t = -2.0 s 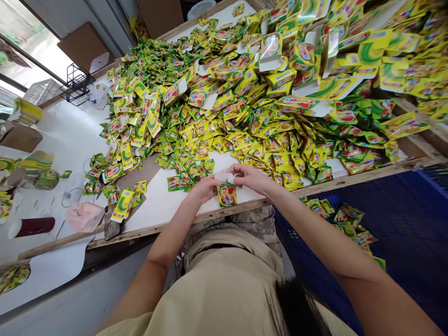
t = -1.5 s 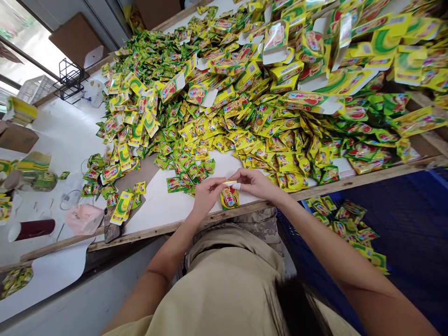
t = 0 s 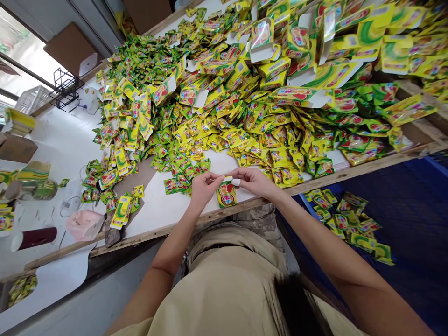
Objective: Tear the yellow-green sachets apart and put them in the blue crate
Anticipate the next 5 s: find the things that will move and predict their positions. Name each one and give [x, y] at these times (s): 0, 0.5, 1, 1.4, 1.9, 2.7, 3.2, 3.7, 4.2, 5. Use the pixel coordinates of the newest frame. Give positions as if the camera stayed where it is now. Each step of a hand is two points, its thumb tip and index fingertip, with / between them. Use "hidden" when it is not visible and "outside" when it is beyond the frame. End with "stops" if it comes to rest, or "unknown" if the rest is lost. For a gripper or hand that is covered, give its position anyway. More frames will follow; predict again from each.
left hand: [225, 178]/[223, 180] [225, 179]/[225, 180] [222, 179]/[224, 177] [222, 178]/[225, 177] [222, 178]/[225, 178] [220, 179]/[226, 178] [222, 182]/[227, 177] [225, 193]/[228, 183] [221, 191]/[224, 184] [213, 183]/[212, 176]

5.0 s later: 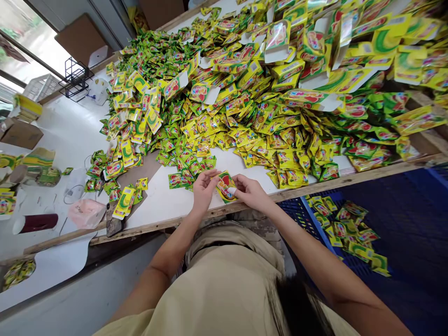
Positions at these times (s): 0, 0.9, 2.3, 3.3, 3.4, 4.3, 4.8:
yellow-green carton: [225, 187] [232, 184] [346, 228] hidden hidden hidden hidden
bunch of yellow-green sachets: hidden hidden [208, 165] [229, 166] [226, 164] [223, 174] [224, 173]
left hand: [220, 179]/[219, 172] [235, 194]/[231, 174] [203, 166]/[200, 161] [207, 151]/[202, 155] [211, 156]/[204, 160] [218, 169]/[214, 170] [227, 175]/[219, 171]
right hand: [230, 191]/[230, 185] [245, 190]/[236, 175] [351, 208]/[356, 191] [236, 171]/[238, 169] [233, 167]/[238, 167] [234, 176]/[236, 178] [231, 175]/[238, 178]

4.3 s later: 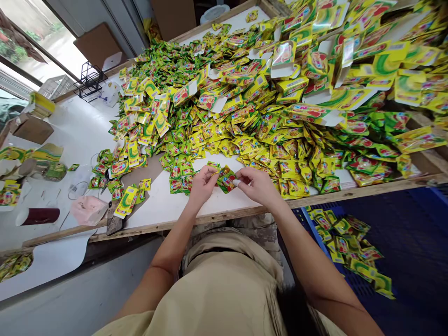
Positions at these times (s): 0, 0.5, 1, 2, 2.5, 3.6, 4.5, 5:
yellow-green carton: [160, 123] [160, 123] [160, 123] [200, 154] [233, 192] [231, 196] stops
bunch of yellow-green sachets: [225, 179] [227, 179] [231, 194] [256, 176] [241, 173] [233, 175] [233, 180] [233, 181]
left hand: [221, 174]/[217, 175] [229, 180]/[221, 176] [235, 201]/[230, 189] [204, 162]/[201, 147] [238, 197]/[237, 187] [236, 195]/[236, 181] [238, 192]/[234, 178] [243, 194]/[243, 187]
right hand: [236, 182]/[238, 184] [233, 181]/[240, 184] [237, 198]/[228, 195] [252, 178]/[249, 176] [244, 177]/[239, 170] [239, 177]/[228, 168] [240, 178]/[237, 173] [245, 181]/[236, 176]

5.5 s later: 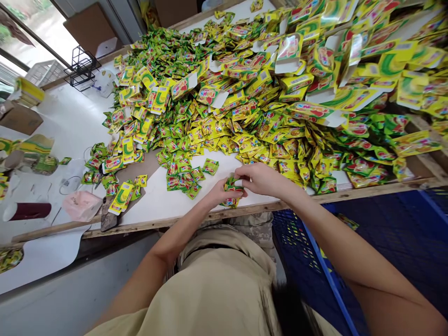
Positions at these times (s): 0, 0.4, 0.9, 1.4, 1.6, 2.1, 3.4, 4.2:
yellow-green carton: [230, 197] [233, 198] [233, 198] [232, 197] [233, 197] [230, 195] [232, 188] [233, 190]
left hand: [244, 196]/[243, 187] [250, 196]/[243, 191] [250, 198]/[247, 191] [251, 197]/[249, 191] [251, 197]/[248, 188] [243, 195]/[241, 188] [234, 198]/[229, 188] [237, 196]/[233, 188]
right hand: [243, 180]/[238, 183] [243, 179]/[233, 183] [242, 185]/[237, 192] [245, 190]/[239, 197] [245, 191]/[237, 197] [245, 181]/[234, 179] [240, 180]/[239, 179] [247, 179]/[242, 180]

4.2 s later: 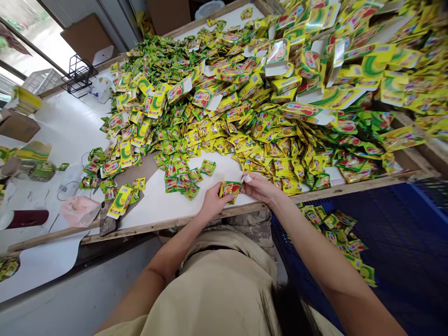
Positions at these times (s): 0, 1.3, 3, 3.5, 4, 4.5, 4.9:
yellow-green carton: [230, 189] [223, 196] [338, 229] hidden hidden hidden hidden
bunch of yellow-green sachets: [207, 168] [207, 168] [207, 168] [206, 167] [228, 170] [226, 175] [227, 174]
left hand: [235, 196]/[231, 188] [220, 186]/[219, 184] [197, 175]/[198, 174] [195, 138]/[188, 131] [200, 151]/[201, 154] [221, 183]/[225, 187] [225, 180]/[215, 168]
right hand: [244, 178]/[239, 179] [225, 186]/[228, 186] [241, 194]/[235, 184] [213, 176]/[203, 169] [232, 165]/[230, 168] [231, 173]/[231, 169] [229, 175]/[231, 172]

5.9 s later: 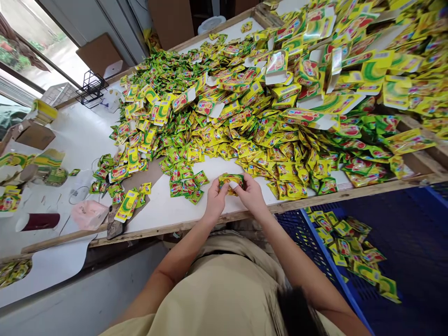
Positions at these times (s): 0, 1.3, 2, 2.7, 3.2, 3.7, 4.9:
yellow-green carton: [127, 205] [121, 214] [209, 179] [215, 183] [221, 185] [225, 182] [226, 185]
bunch of yellow-green sachets: [232, 183] [234, 189] [237, 178] [239, 169] [241, 169] [245, 166] [241, 174]
left hand: [228, 183]/[229, 175] [145, 200]/[129, 193] [203, 176]/[195, 170] [213, 183]/[206, 177] [220, 187]/[211, 181] [224, 185]/[215, 179] [222, 187]/[215, 181]
right hand: [230, 183]/[234, 182] [231, 190]/[238, 186] [234, 179]/[240, 174] [235, 166]/[241, 165] [236, 167]/[242, 169] [246, 158]/[252, 167] [236, 168]/[242, 173]

